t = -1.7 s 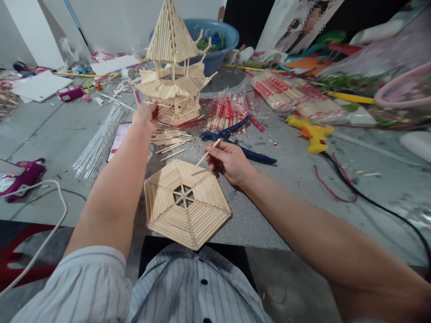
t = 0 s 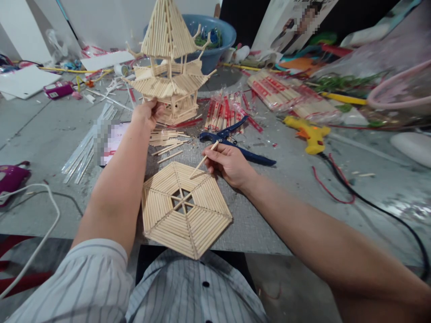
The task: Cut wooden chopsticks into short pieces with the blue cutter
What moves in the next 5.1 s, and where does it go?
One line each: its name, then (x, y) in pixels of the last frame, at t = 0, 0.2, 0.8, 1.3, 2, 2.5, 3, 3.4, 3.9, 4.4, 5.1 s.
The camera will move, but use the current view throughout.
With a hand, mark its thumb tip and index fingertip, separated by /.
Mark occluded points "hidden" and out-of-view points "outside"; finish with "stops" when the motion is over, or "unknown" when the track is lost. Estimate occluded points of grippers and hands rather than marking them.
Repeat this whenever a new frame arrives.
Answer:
long wooden chopstick piece: (204, 159) (205, 159) (204, 159) (206, 158) (212, 150) (227, 148) (244, 145) (259, 144) stops
bunch of short wooden sticks: hidden hidden hidden (159, 109) (202, 149) (163, 139) hidden hidden hidden (203, 152) (202, 157)
left hand: (156, 98)/(157, 98) (157, 97)/(157, 97) (156, 97)/(157, 95) (155, 104)/(157, 107) (206, 152)/(202, 158) (169, 143)/(168, 145) (168, 155)/(165, 153) (163, 157)/(165, 154) (162, 154)/(162, 155) (195, 162)/(192, 166) (202, 163)/(194, 171)
right hand: (202, 152)/(204, 155) (201, 152)/(205, 155) (202, 152)/(204, 156) (203, 150)/(205, 155) (206, 137)/(211, 146) (263, 119)/(258, 120) (241, 136)/(234, 134) (219, 146)/(214, 148) (208, 158)/(203, 160) (196, 158)/(197, 157) (200, 161)/(199, 160)

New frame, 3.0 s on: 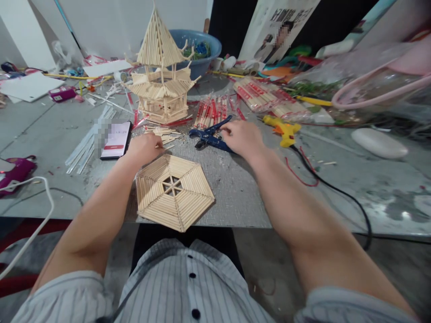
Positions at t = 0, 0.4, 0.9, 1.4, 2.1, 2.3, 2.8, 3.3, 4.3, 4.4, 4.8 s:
long wooden chopstick piece: (223, 137) (235, 135) stops
bunch of short wooden sticks: hidden hidden hidden (190, 143) (189, 147) (166, 132) hidden hidden (188, 149) stops
left hand: (162, 149)/(159, 148) (157, 151)/(159, 149) (156, 149)/(157, 151) (184, 153)/(181, 156) (189, 153)/(183, 160) (165, 140)/(161, 147) (158, 142)/(155, 144) (157, 144)/(155, 146) (188, 156)/(182, 162) (189, 156)/(181, 162) (190, 152)/(183, 158)
right hand: (225, 133)/(220, 132) (206, 141)/(202, 143) (196, 151)/(193, 153) (183, 148)/(185, 148) (186, 150)/(186, 150) (188, 150)/(185, 146) (189, 154)/(186, 157) (189, 155)/(186, 158) (186, 147)/(190, 146) stops

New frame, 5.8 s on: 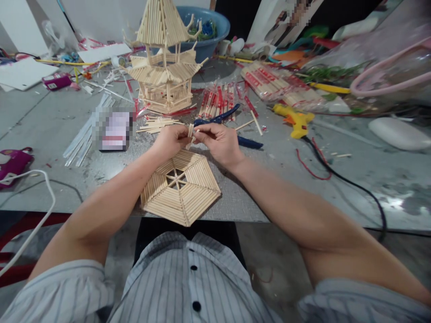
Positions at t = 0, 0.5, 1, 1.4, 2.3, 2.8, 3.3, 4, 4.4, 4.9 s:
bunch of short wooden sticks: (191, 133) (193, 136) (193, 136) (193, 136) (192, 135) (188, 132) (187, 126) (183, 132) (183, 134) (187, 141)
left hand: (188, 141)/(186, 145) (192, 143)/(191, 148) (195, 144)/(188, 152) (192, 145)/(183, 152) (192, 144)/(187, 150) (191, 137)/(185, 143) (195, 131)/(186, 142) (194, 127)/(187, 133) (192, 135)/(190, 138) (197, 145)/(196, 149)
right hand: (193, 135)/(191, 133) (194, 135)/(192, 135) (194, 136)/(189, 135) (190, 141)/(185, 135) (193, 134)/(187, 133) (194, 134)/(188, 131) (189, 144)/(182, 132) (187, 156)/(185, 118) (186, 154)/(184, 121) (194, 139)/(184, 138)

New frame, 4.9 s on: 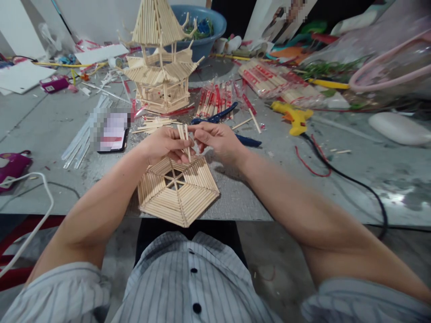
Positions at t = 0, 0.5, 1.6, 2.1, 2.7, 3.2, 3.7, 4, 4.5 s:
bunch of short wooden sticks: (184, 141) (192, 153) (197, 142) (198, 135) (195, 136) (188, 133) (182, 130) (182, 129) (189, 133)
left hand: (194, 145)/(193, 149) (203, 160)/(199, 161) (200, 147)/(200, 152) (194, 146)/(194, 154) (190, 146)/(192, 151) (193, 137)/(193, 141) (184, 127)/(187, 128) (188, 125)/(189, 128) (194, 140)/(190, 146)
right hand: (191, 139)/(181, 138) (193, 148)/(190, 142) (187, 140)/(197, 136) (189, 136)/(197, 135) (190, 138)/(195, 135) (191, 136)/(193, 125) (185, 151)/(186, 126) (185, 150)/(188, 124) (191, 141)/(185, 132)

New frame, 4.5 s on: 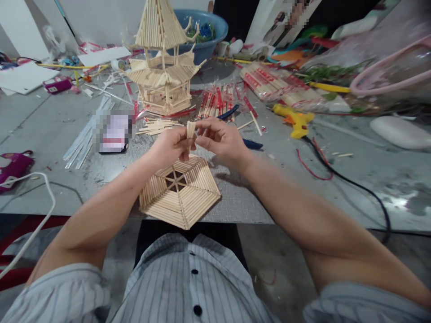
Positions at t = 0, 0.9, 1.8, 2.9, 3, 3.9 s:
left hand: (196, 142)/(192, 147) (198, 136)/(193, 142) (201, 141)/(194, 149) (184, 133)/(183, 141) (191, 137)/(188, 149) (162, 131)/(164, 133)
right hand: (193, 143)/(186, 133) (193, 140)/(192, 124) (190, 154)/(184, 125) (197, 124)/(203, 131) (193, 129)/(200, 135) (196, 127)/(203, 132)

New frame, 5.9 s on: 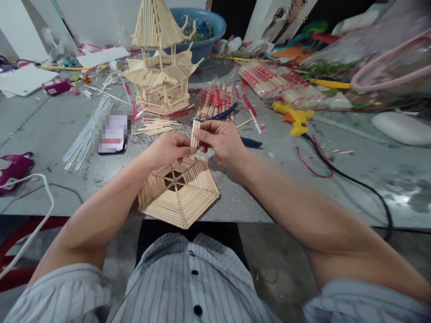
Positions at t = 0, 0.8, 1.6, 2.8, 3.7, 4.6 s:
bunch of short wooden sticks: (195, 137) (200, 133) (198, 131) (200, 133) (183, 130) (197, 136)
left hand: (196, 152)/(189, 159) (187, 141)/(190, 140) (195, 143)/(194, 150) (195, 145)/(193, 156) (192, 133)/(191, 138) (200, 147)/(197, 155)
right hand: (187, 129)/(197, 135) (196, 131)/(198, 132) (189, 131)/(196, 136) (194, 134)/(194, 135) (182, 155)/(185, 119) (191, 132)/(200, 144)

